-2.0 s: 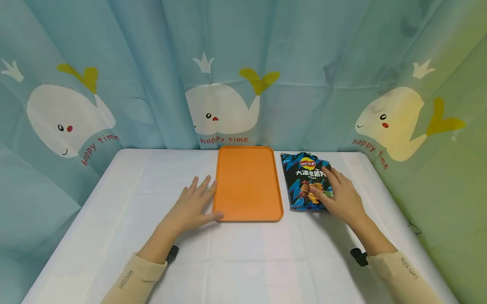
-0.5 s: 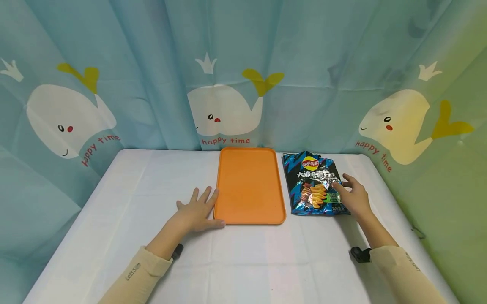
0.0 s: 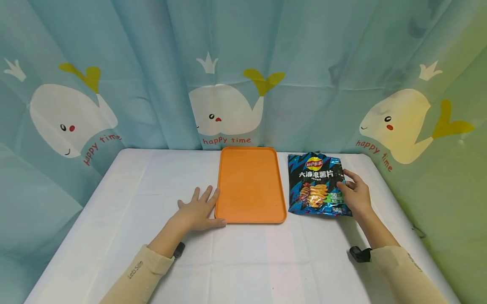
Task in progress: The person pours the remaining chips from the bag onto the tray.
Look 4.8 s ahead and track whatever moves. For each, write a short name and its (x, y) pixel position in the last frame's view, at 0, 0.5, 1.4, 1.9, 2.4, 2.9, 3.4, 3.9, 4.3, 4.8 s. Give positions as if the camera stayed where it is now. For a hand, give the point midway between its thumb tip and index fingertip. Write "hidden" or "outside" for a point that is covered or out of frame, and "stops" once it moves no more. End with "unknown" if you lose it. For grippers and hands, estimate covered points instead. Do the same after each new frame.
blue chip bag: (316, 184) (314, 178) (306, 171) (297, 170) (283, 170) (275, 175) (276, 177) (277, 180) stops
right hand: (342, 175) (341, 167) (331, 160) (320, 159) (302, 157) (287, 157) (280, 157) (276, 158) stops

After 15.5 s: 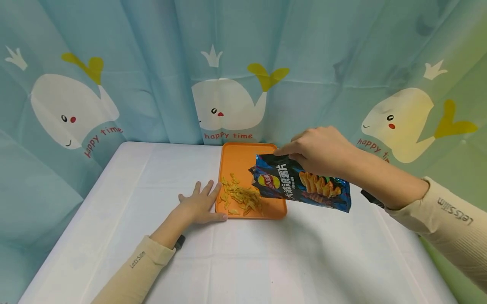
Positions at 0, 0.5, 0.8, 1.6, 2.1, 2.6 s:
blue chip bag: (301, 182) (304, 180) (303, 177) (298, 176) (307, 176) (318, 184)
right hand: (283, 154) (284, 152) (285, 151) (300, 144) (337, 162) (345, 177)

